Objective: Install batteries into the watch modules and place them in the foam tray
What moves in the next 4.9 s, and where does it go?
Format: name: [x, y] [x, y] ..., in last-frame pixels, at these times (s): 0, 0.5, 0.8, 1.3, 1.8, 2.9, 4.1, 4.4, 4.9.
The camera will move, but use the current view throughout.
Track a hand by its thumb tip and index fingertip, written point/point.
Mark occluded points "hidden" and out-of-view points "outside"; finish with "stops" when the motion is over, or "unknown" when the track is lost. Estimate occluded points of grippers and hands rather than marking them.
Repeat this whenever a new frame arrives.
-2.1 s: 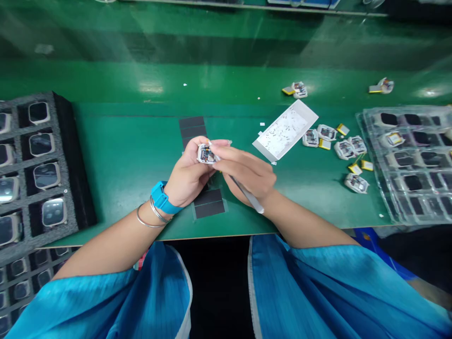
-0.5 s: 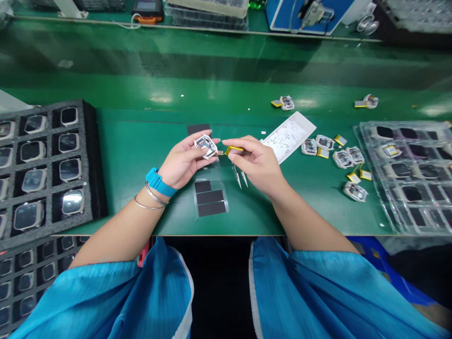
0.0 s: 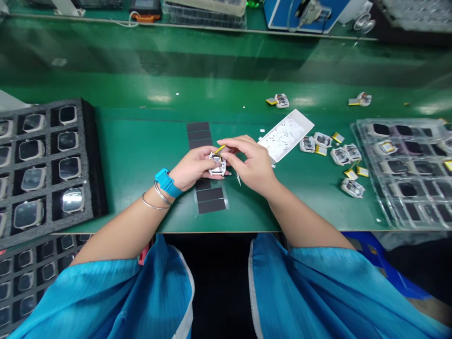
metal tweezers: [239, 179] [239, 179] [239, 179] [239, 179] [239, 179] [239, 179] [239, 179] [236, 163] [245, 108]
watch module with yellow battery: [217, 164] [191, 141] [187, 145] [187, 148] [198, 157] [204, 156] [202, 145] [200, 144] [200, 142]
left hand: [224, 166]/[226, 155] [198, 140]/[200, 133] [192, 144]/[195, 139] [197, 145]/[194, 141] [205, 153]/[205, 150] [209, 152]/[212, 146] [214, 148]/[210, 129] [208, 142]/[206, 133] [206, 154]/[202, 125]
right hand: [224, 152]/[214, 144] [208, 138]/[203, 133] [204, 160]/[200, 161] [202, 160]/[201, 163] [203, 156]/[210, 154] [206, 150]/[210, 135] [223, 145]/[226, 142] [233, 171]/[237, 169] [238, 122]/[241, 129]

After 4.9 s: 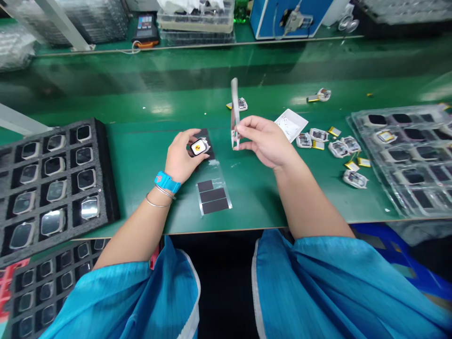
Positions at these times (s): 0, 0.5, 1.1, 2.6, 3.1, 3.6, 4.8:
metal tweezers: [235, 113] [235, 115] [234, 118] [241, 187] stops
watch module with yellow battery: [200, 147] [207, 150] [209, 150] [199, 145] [310, 131] hidden hidden
watch module with yellow battery: [242, 105] [242, 105] [242, 105] [242, 105] [242, 105] [242, 105] [201, 148]
left hand: [207, 157]/[201, 132] [211, 155]/[214, 150] [215, 154]/[214, 149] [199, 142]/[201, 135] [223, 158]/[217, 152] [218, 154]/[215, 151] [211, 153]/[213, 136]
right hand: [232, 126]/[236, 132] [224, 126]/[226, 131] [219, 141]/[224, 120] [221, 138]/[231, 146] [307, 136]/[308, 126] outside [211, 157]/[203, 141]

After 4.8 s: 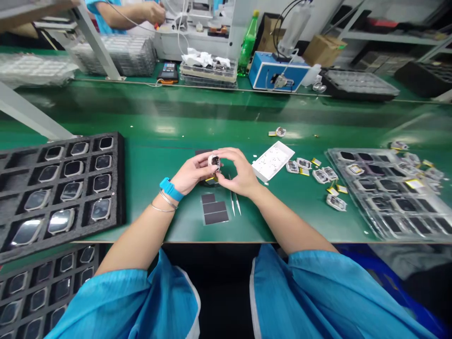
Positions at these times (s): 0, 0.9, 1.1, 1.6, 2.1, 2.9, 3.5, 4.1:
watch module with yellow battery: [214, 163] [214, 162] [214, 162] [215, 161] [218, 164] [211, 160] [221, 173] [194, 161]
left hand: [221, 168]/[221, 155] [222, 176]/[211, 157] [223, 176]/[212, 157] [217, 165]/[212, 151] [222, 171]/[216, 156] [213, 164]/[208, 151] [224, 174]/[221, 166] [195, 158]/[193, 154]
right hand: [219, 172]/[216, 158] [217, 169]/[213, 171] [219, 168]/[214, 171] [274, 155]/[270, 156] [226, 165]/[224, 166] [225, 168]/[225, 163] [225, 164]/[220, 157] [206, 177]/[203, 178]

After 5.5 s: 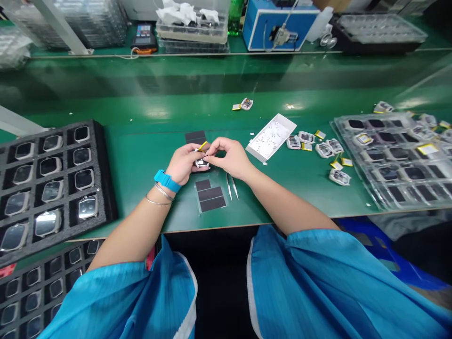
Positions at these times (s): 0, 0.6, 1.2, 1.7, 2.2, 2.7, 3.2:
watch module with yellow battery: [201, 160] [201, 159] [203, 158] [200, 150] [201, 149] [189, 141] [161, 125]
left hand: [207, 154]/[206, 150] [206, 153]/[204, 149] [205, 155]/[209, 148] [207, 152]/[204, 140] [209, 152]/[205, 139] [200, 149]/[189, 129] [176, 130]/[154, 113]
right hand: [205, 158]/[209, 155] [203, 153]/[204, 142] [204, 151]/[202, 155] [204, 155]/[200, 137] [201, 157]/[205, 139] [214, 140]/[217, 131] [215, 142]/[217, 133]

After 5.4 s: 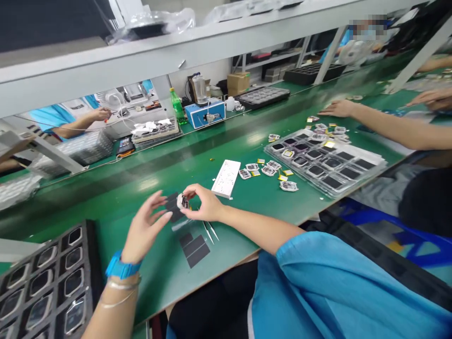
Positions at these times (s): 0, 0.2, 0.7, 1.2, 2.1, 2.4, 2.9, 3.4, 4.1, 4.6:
watch module with yellow battery: [184, 202] [180, 209] [172, 210] [173, 213] [177, 211] [180, 212] [179, 212] [178, 212] [175, 211] [185, 220]
left hand: [175, 216]/[166, 196] [183, 215]/[177, 199] [178, 213]/[171, 203] [180, 215]/[170, 206] [176, 213]/[170, 203] [178, 216]/[169, 205] [177, 216]/[167, 204] [179, 218]/[167, 205] [173, 215]/[165, 203] [181, 220]/[184, 209]
right hand: [181, 212]/[181, 196] [179, 220]/[176, 204] [178, 215]/[178, 213] [179, 215]/[178, 217] [210, 184]/[206, 186] [185, 208]/[184, 210] [183, 207]/[183, 209] [184, 208]/[184, 212] [184, 221]/[184, 210] [181, 210]/[181, 203]

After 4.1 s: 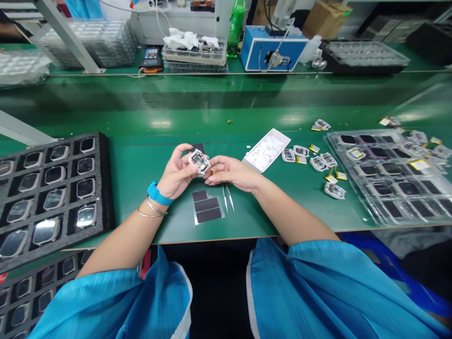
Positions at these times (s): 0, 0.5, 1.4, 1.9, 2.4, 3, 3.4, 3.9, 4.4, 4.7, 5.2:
watch module with yellow battery: [199, 162] [208, 176] [189, 161] [193, 160] [192, 158] [199, 169] [198, 169] [198, 168] [201, 170] [200, 166] [198, 165]
left hand: [201, 167]/[191, 149] [208, 176]/[210, 164] [191, 157]/[189, 153] [195, 154]/[194, 153] [193, 155]/[194, 152] [205, 165]/[202, 160] [204, 166]/[202, 161] [204, 165]/[200, 160] [208, 170]/[205, 162] [198, 165]/[203, 157] [204, 165]/[203, 154]
right hand: [209, 178]/[209, 165] [213, 165]/[211, 156] [211, 164]/[206, 166] [204, 162]/[204, 164] [202, 164]/[204, 165] [203, 167]/[208, 165] [202, 169]/[207, 166] [202, 166]/[206, 155] [203, 162]/[202, 163] [201, 166]/[196, 169] [197, 171]/[198, 154]

